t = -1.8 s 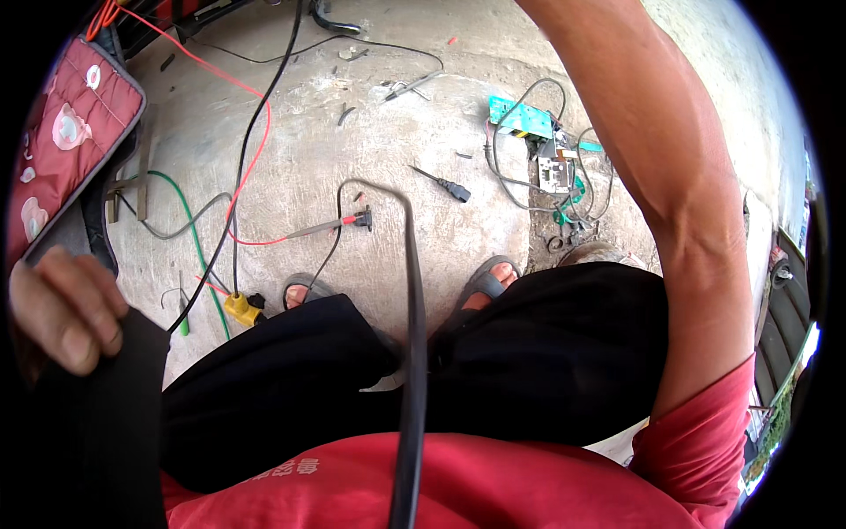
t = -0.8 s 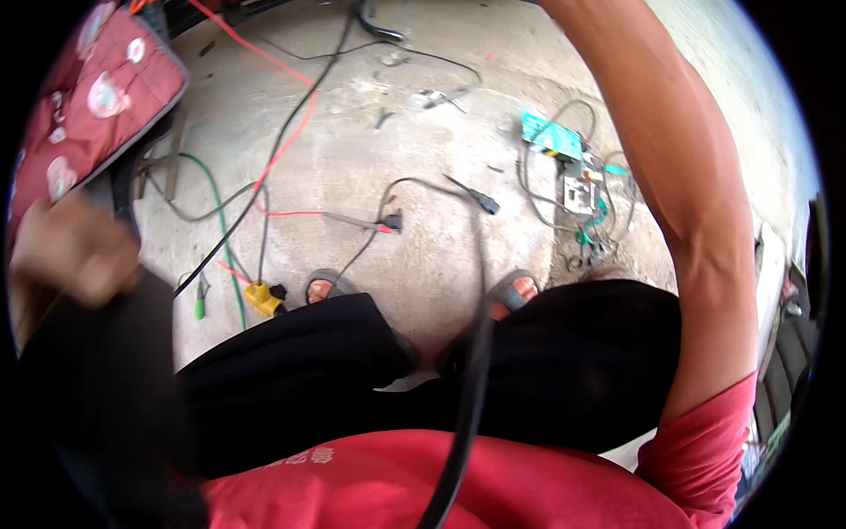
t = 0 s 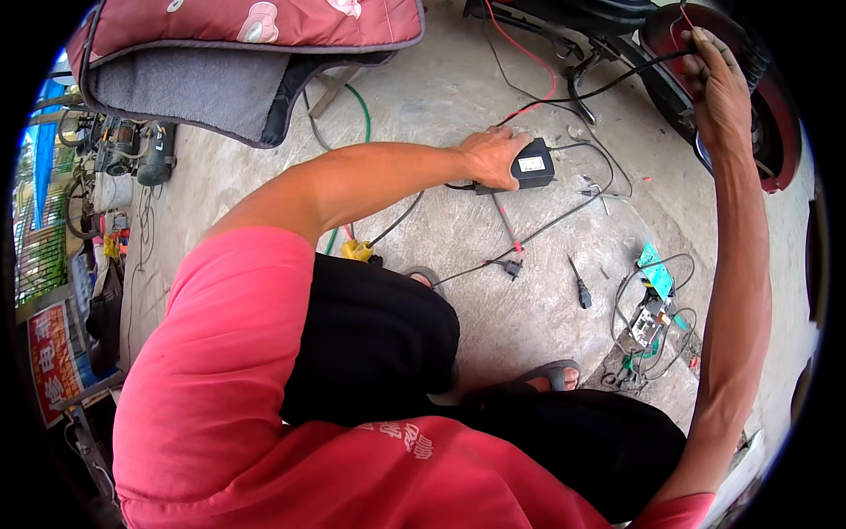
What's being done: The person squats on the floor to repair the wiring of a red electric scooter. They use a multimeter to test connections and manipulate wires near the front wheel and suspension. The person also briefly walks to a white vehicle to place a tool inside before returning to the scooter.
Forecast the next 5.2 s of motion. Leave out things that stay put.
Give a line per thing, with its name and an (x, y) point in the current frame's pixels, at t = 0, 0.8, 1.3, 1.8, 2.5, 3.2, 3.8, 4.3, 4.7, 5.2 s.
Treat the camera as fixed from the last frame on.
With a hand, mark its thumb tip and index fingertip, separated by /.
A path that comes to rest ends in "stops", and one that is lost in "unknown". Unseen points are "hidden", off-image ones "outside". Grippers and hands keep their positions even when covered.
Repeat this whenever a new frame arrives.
black scooter cable with red wire: (685, 16) hidden hidden hidden hidden (670, 4) (675, 0) (675, 9) (673, 7) (675, 17)
left hand: (512, 185)/(526, 141) (467, 171)/(463, 156) (338, 261)/(335, 257) (367, 260)/(344, 238) (363, 265)/(351, 244) (348, 263)/(335, 238) (671, 9)/(641, 5) (683, 28)/(671, 33) (670, 11)/(666, 17) (674, 20)/(669, 28)

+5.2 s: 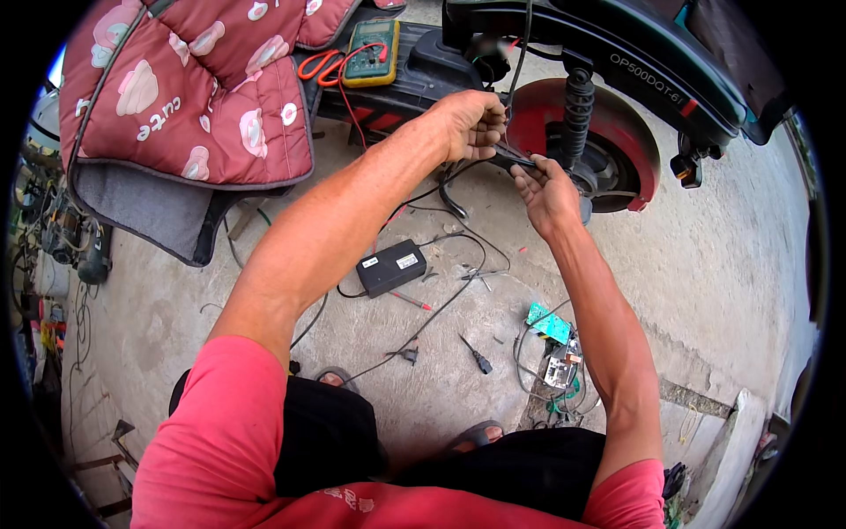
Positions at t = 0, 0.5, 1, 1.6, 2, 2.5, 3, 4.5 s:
left hand: (504, 110)/(501, 119) (499, 106)/(496, 114) (506, 108)/(509, 120) (482, 129)/(481, 138) (480, 141)/(477, 148) (288, 271)/(284, 268) (288, 380)/(264, 352) (283, 368)/(273, 360)
right hand: (541, 160)/(533, 158) (539, 161)/(532, 161) (532, 135)/(522, 136) (520, 109)/(509, 112) (525, 110)/(509, 115) (474, 218)/(470, 226) (317, 337)/(321, 333) (354, 371)/(369, 364)

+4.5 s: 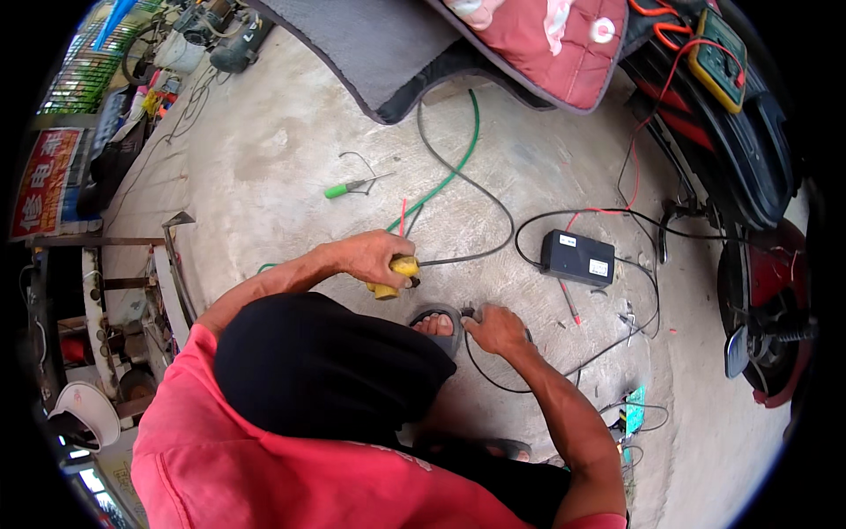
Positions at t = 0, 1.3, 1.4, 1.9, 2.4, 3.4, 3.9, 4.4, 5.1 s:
yellow extension socket: (394, 275) (70, 201) (73, 199) (68, 109) hidden hidden outside hidden outside
left hand: (405, 283)/(398, 264) (81, 187)/(87, 184) (80, 194)/(85, 183) (72, 107)/(79, 102) (118, 5)/outside outside outside outside outside
right hand: (466, 322)/(482, 322) (480, 483)/(481, 482) (398, 422)/(417, 423) (115, 60)/(129, 74) unknown

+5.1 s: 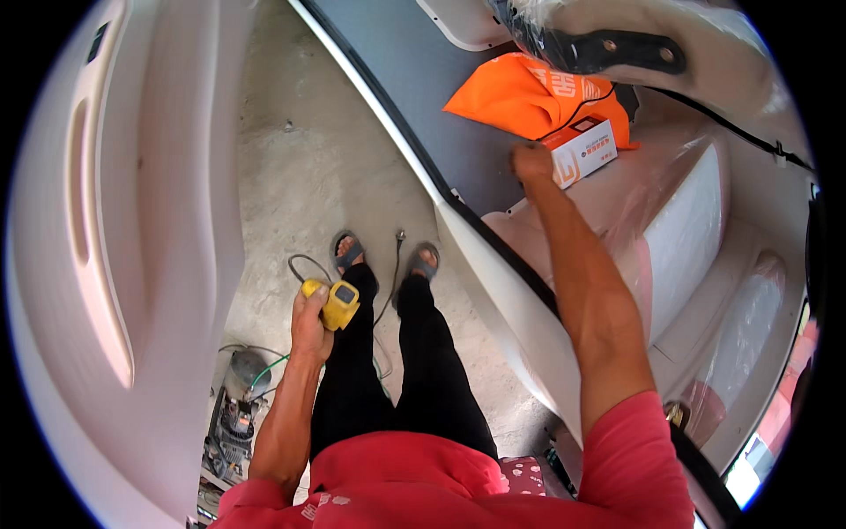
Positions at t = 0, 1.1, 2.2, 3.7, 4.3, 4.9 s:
yellow extension socket: (336, 304) (404, 211) (469, 163) (492, 160) (494, 152) (494, 152)
black power cord with plug: (545, 143) (503, 157) (502, 153) (513, 151) (510, 135) (510, 135)
left hand: (324, 288)/(330, 285) (392, 193)/(396, 197) (471, 149)/(460, 152) (369, 242)/(371, 242) (297, 332)/(299, 332) (286, 311)/(286, 306)
right hand: (514, 148)/(516, 152) (504, 147)/(500, 148) (504, 152)/(508, 156) (517, 155)/(517, 160) (452, 178)/(452, 176) (426, 286)/(425, 281)

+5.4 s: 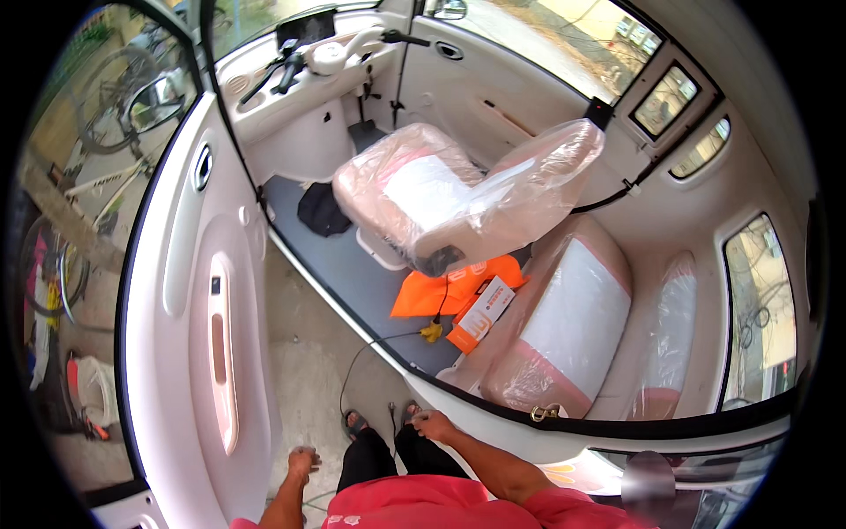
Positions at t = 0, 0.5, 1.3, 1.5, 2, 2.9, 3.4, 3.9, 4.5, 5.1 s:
left hand: (314, 452)/(313, 452) (327, 505)/(326, 504) outside outside outside outside outside outside outside outside
right hand: (412, 418)/(412, 422) (416, 435)/(416, 433) (414, 441)/(412, 438) (417, 439)/(418, 433) (439, 469)/(439, 464) (412, 467)/(419, 466) outside outside outside outside

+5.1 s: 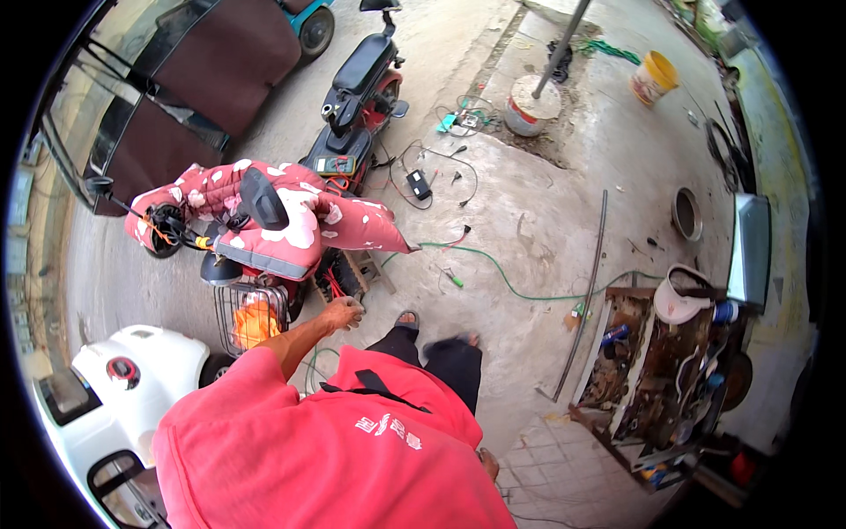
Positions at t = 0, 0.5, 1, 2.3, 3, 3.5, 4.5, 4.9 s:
left hand: (362, 310)/(361, 312) (383, 301)/(381, 306) (443, 277)/(442, 285) (607, 252)/(606, 253) (626, 229)/(625, 230) (634, 197)/(633, 196) (635, 188)/(633, 186) (636, 186)/(635, 184)
right hand: (484, 450)/(481, 448) (583, 329)/(578, 331) (609, 209)/(605, 212) (540, 88)/(548, 87) (516, 79)/(522, 78) (484, 85)/(488, 83) stops

